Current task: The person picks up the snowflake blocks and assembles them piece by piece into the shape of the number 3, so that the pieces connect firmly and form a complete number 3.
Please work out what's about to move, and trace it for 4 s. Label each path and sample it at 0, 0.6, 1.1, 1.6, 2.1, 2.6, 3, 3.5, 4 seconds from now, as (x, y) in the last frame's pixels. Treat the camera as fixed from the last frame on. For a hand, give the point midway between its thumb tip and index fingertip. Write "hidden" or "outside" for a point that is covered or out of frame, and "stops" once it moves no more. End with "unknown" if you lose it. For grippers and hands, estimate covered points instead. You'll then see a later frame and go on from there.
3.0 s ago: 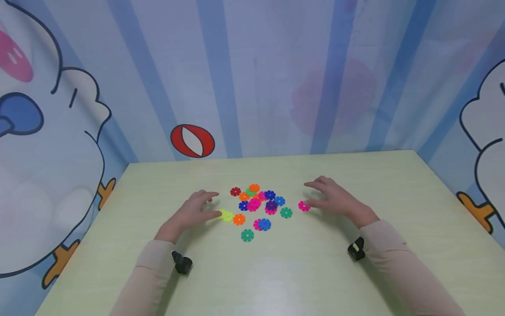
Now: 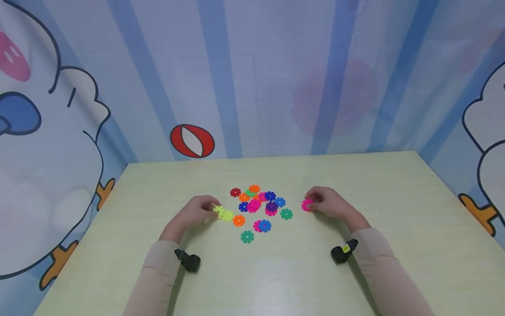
yellow snowflake block: (219, 210) (237, 205) (251, 207) (259, 211) (264, 215) (264, 216) (265, 218) stops
pink snowflake block: (308, 205) (296, 204) (289, 205) (283, 208) (277, 211) (275, 213) (275, 214) (274, 215) (274, 218)
left hand: (222, 205) (239, 199) (252, 202) (257, 205) (261, 208) (262, 210) (264, 210) stops
right hand: (303, 200) (292, 199) (285, 202) (279, 205) (276, 210) (275, 211) (273, 212) (273, 213) (273, 217)

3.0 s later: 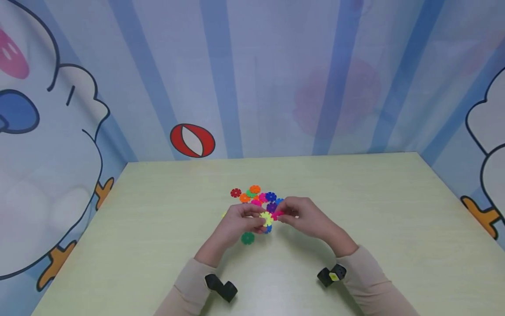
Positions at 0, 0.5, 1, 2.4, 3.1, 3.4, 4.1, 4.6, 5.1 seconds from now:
right hand: (274, 214) (274, 215) (274, 218) (280, 206) (282, 209) (282, 211) (283, 212) (284, 211) (286, 206)

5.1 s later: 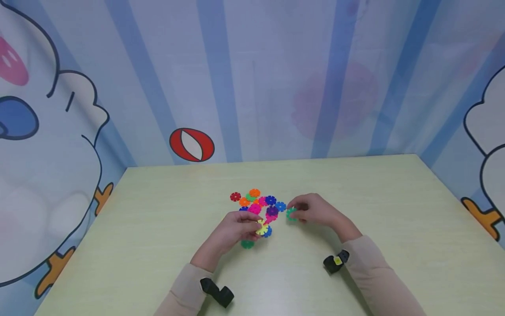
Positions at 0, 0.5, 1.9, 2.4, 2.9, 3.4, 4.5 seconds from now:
yellow snowflake block: (262, 227) (263, 229) (262, 227) (261, 230) (264, 232) (262, 242) (245, 243)
pink snowflake block: (268, 221) (269, 222) (269, 221) (268, 225) (270, 226) (267, 233) (248, 234)
green snowflake block: (291, 213) (284, 215) (280, 216) (278, 221) (277, 220) (273, 226) (254, 224)
left hand: (261, 218) (262, 219) (262, 214) (262, 217) (263, 220) (265, 221) (251, 218)
right hand: (286, 209) (280, 208) (276, 208) (275, 213) (274, 211) (269, 216) (261, 219)

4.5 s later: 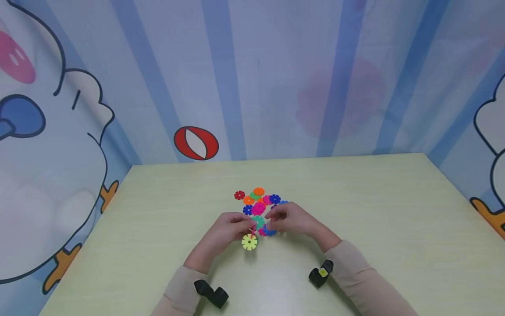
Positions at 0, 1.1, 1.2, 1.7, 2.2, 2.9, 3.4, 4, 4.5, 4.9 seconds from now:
yellow snowflake block: (249, 242) (249, 242) (249, 242) (249, 242) (250, 243) (253, 245) (254, 245) (255, 247) (256, 247) (259, 249)
pink snowflake block: (252, 233) (252, 233) (252, 232) (252, 232) (253, 233) (256, 235) (258, 235) (259, 237) stops
blue snowflake block: (270, 231) (269, 230) (269, 230) (270, 229) (273, 226) (272, 218) stops

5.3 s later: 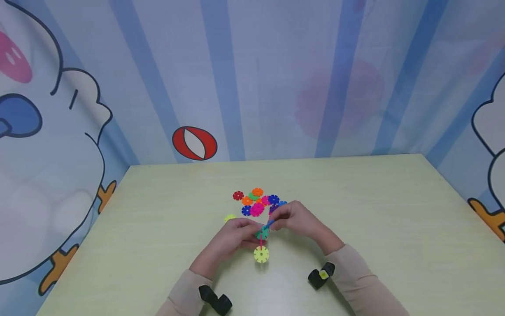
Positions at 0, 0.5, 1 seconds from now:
yellow snowflake block: (261, 255) (255, 261) (245, 251)
pink snowflake block: (261, 244) (255, 250) (243, 242)
green snowflake block: (262, 233) (254, 239) (243, 231)
blue snowflake block: (268, 225) (263, 228) (249, 221)
left hand: (262, 222) (262, 224) (250, 217)

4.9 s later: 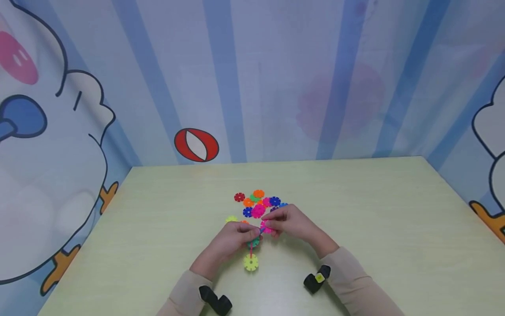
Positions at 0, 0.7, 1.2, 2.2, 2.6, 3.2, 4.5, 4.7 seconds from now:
yellow snowflake block: (251, 262) (243, 268) (237, 262) (240, 262) (245, 265) (255, 269) (266, 272) (269, 274)
pink snowflake block: (252, 252) (241, 257) (235, 252) (237, 252) (241, 255) (250, 258) (260, 261) (262, 263)
green snowflake block: (253, 241) (239, 245) (231, 240) (234, 240) (237, 242) (245, 247) (252, 251) (254, 254)
blue snowflake block: (261, 232) (246, 235) (238, 230) (238, 231) (242, 234) (250, 236) (255, 240) (255, 243)
pink snowflake block: (267, 227) (252, 229) (243, 223) (243, 223) (246, 226) (254, 228) (257, 232) (257, 233)
green snowflake block: (253, 243) (253, 243) (253, 243) (253, 240) (261, 231) (264, 222) (264, 225) (264, 226)
left hand: (260, 226) (250, 222) (241, 218) (242, 217) (245, 219) (252, 223) (256, 223) (258, 224)
right hand: (263, 218) (251, 220) (249, 229) (252, 235) (259, 224) (264, 216) stops

